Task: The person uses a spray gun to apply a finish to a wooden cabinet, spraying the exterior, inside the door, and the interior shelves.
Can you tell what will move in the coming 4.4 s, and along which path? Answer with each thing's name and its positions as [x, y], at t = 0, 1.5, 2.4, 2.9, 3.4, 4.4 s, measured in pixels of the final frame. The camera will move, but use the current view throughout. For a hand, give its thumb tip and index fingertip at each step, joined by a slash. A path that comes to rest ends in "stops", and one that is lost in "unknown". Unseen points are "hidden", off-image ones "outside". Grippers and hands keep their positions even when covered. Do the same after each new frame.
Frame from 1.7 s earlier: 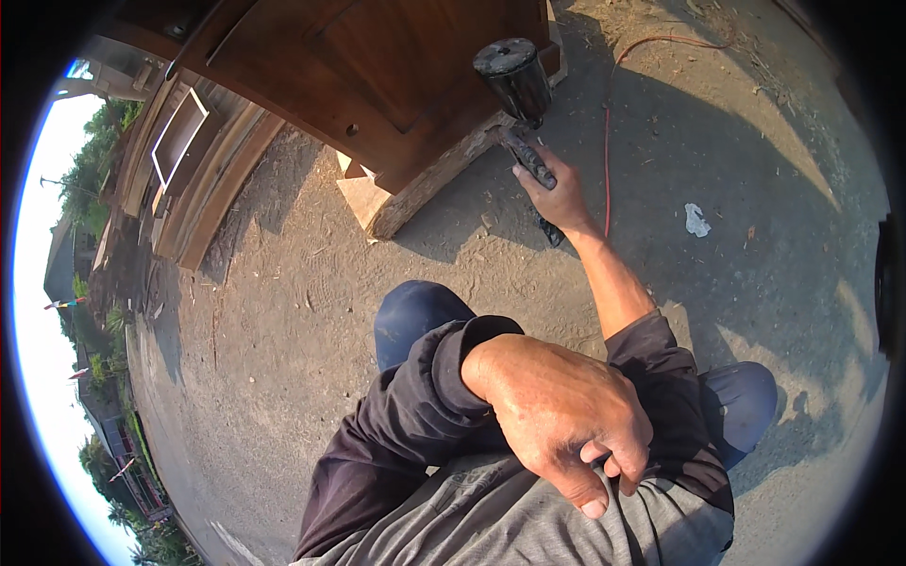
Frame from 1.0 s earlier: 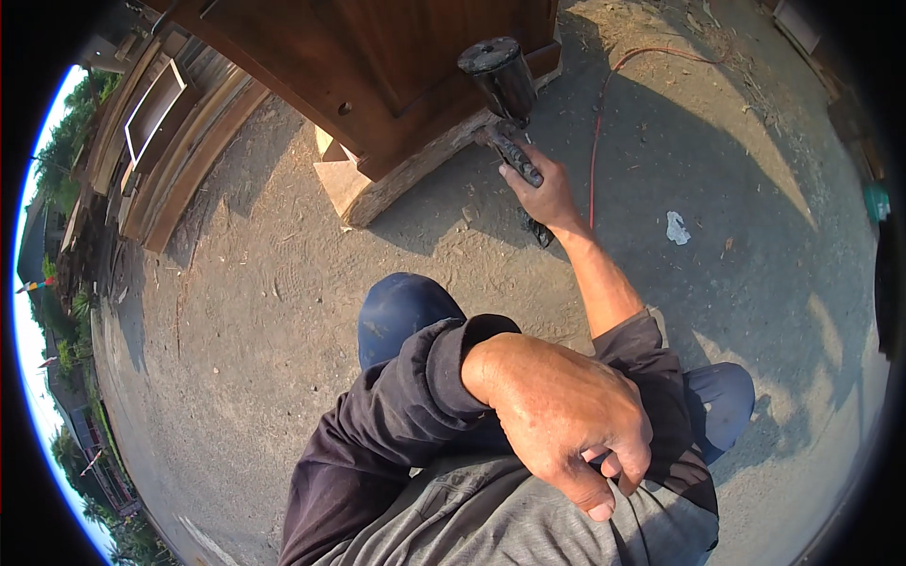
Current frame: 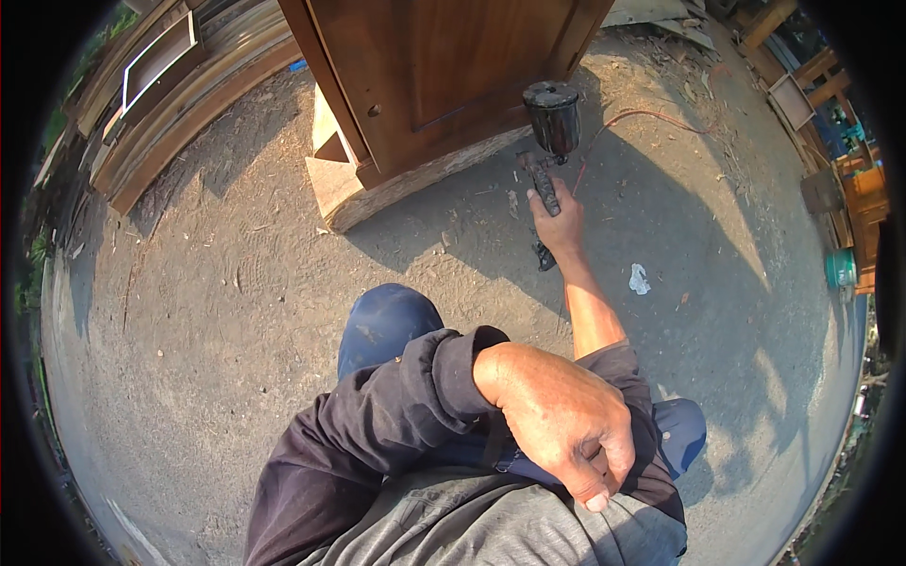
spray gun with black paint cup: [541, 173] [716, 109] [779, 9] outside outside hidden
round paint cup lid: [551, 95] [776, 66] hidden hidden hidden hidden
orange air hose: [592, 147] [603, 251] [719, 59] [721, 17] outside hidden
left hand: [592, 517]/[601, 490] [603, 484]/[610, 470] [551, 403]/[530, 365] [457, 494]/[418, 435] [464, 523]/[436, 470] unknown
right hand: [533, 193]/[546, 174] [693, 118]/[707, 108] [764, 4]/outside outside outside unknown

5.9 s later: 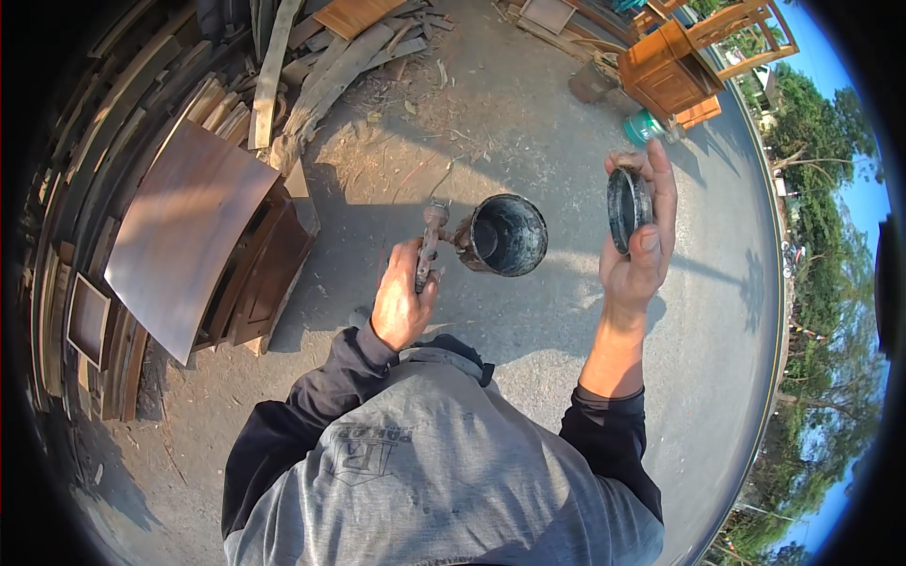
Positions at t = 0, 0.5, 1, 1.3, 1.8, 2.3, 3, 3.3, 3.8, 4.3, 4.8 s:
spray gun with black paint cup: [430, 243] [419, 185] [487, 111] [509, 84] [485, 30] outside outside outside [348, 16] [313, 61] [255, 83]
round paint cup lid: [627, 211] [620, 138] [673, 75] [673, 62] [630, 5] outside outside outside outside [306, 19] [232, 44]
orange air hose: hidden hidden hidden hidden hidden hidden [410, 8] [414, 26] [374, 59] [356, 92] [305, 122]
left hand: [429, 279]/[423, 242] [421, 217]/[418, 176] [507, 138]/[491, 107] [516, 112]/[509, 77] [494, 50]/[483, 21] outside outside outside [369, 18]/[344, 19] [336, 40]/[314, 60] [348, 145]/[329, 158]
right hand: [651, 239]/[640, 150] [625, 188]/[637, 111] [681, 115]/[683, 63] [676, 92]/[680, 53] [624, 32]/outside outside outside unknown

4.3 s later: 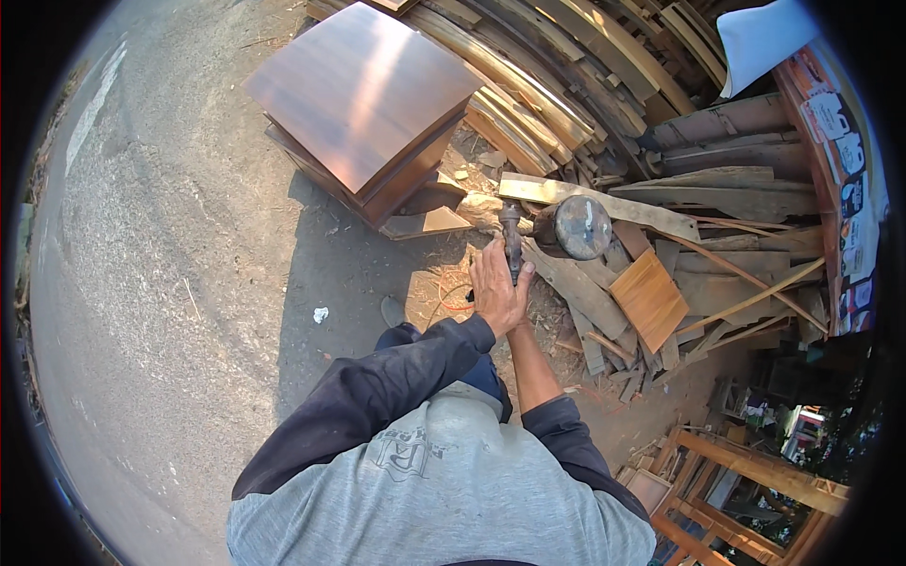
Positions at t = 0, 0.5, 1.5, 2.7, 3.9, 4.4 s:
spray gun with black paint cup: [512, 238] [522, 168] [436, 201] [514, 141] [492, 164] [501, 151]
round paint cup lid: [583, 226] [578, 134] [466, 174] [549, 116] [502, 134] [516, 114]
orange air hose: [453, 293] [457, 229] [422, 263] [461, 222] [462, 255] [468, 241]
left hand: [530, 267]/[503, 239] [434, 280]/[421, 256] [401, 229]/[397, 220] [414, 234]/[408, 224] stops
right hand: [491, 269]/[511, 244] [505, 177]/[515, 162] [427, 213]/[422, 203] [498, 149]/[505, 141] [477, 172]/[480, 165] [489, 158]/[503, 145]

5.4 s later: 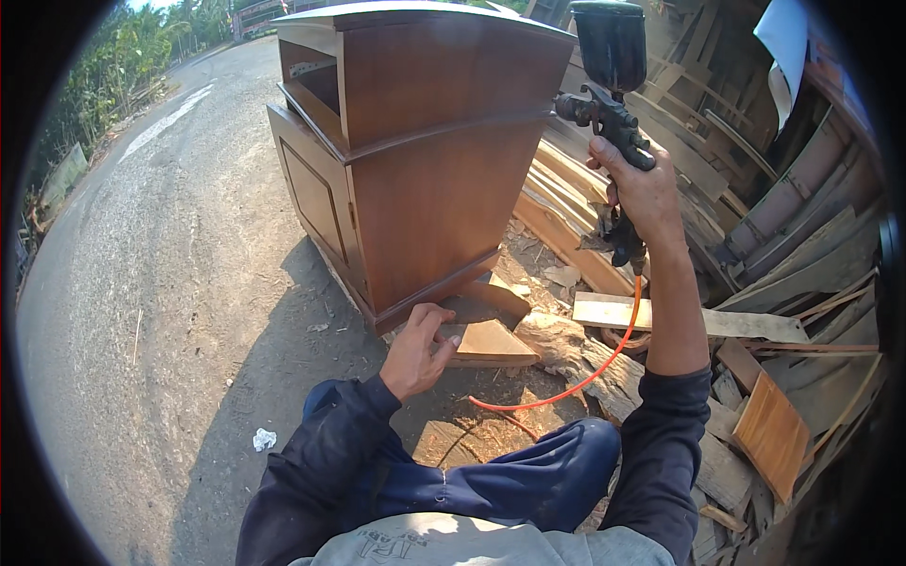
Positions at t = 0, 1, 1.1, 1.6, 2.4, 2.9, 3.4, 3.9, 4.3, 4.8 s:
spray gun with black paint cup: [614, 125] [554, 159] [547, 168] [585, 175] [543, 214] [538, 222] [586, 207] [532, 236] [517, 256] [576, 214]
round paint cup lid: [607, 7] hidden hidden [618, 76] [588, 100] [579, 103] [632, 126] [577, 121] [535, 125] [614, 131]
orange air hose: [573, 391] [549, 418] [542, 426] [511, 388] [506, 384] [498, 392] [497, 373] [511, 391] [518, 414] [518, 397]
left hand: [455, 343]/[450, 317] [455, 348]/[451, 327] [455, 356]/[452, 334] [453, 382]/[451, 359] [463, 434]/[460, 415] [465, 459]/[458, 445] [470, 457]/[462, 445] [476, 459]/[466, 448] stops
right hand: [590, 138]/[598, 152] [530, 192]/[539, 190] [527, 202]/[528, 197] [561, 188]/[564, 191] [521, 234]/[526, 220] [517, 250]/[514, 235] [572, 216]/[594, 202] [515, 262]/[521, 245] [505, 285]/[501, 260] [561, 225]/[575, 209]

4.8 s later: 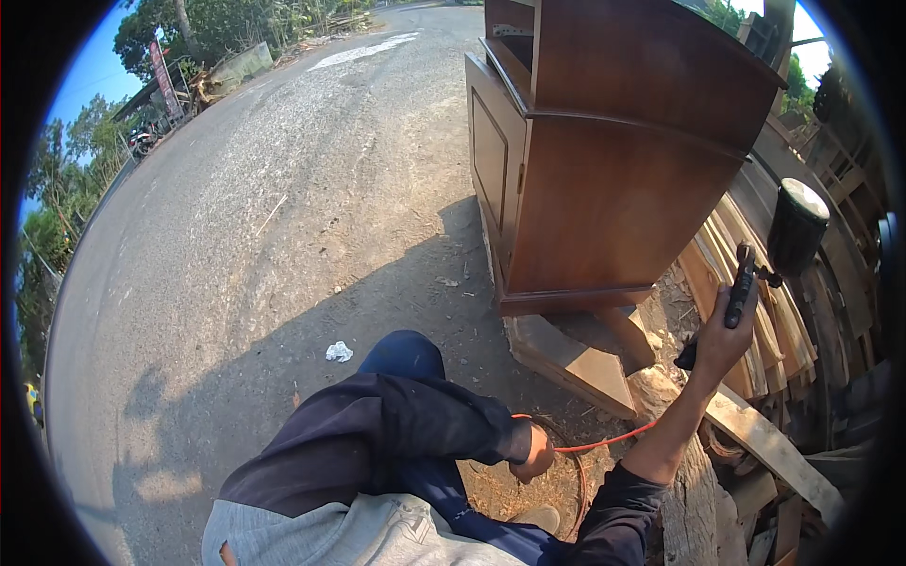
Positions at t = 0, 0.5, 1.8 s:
spray gun with black paint cup: [743, 280] [702, 291] [716, 303]
round paint cup lid: [804, 201] [771, 191] [783, 220]
right hand: [725, 285]/[743, 275] [679, 303]/[685, 299] [698, 309]/[720, 293]

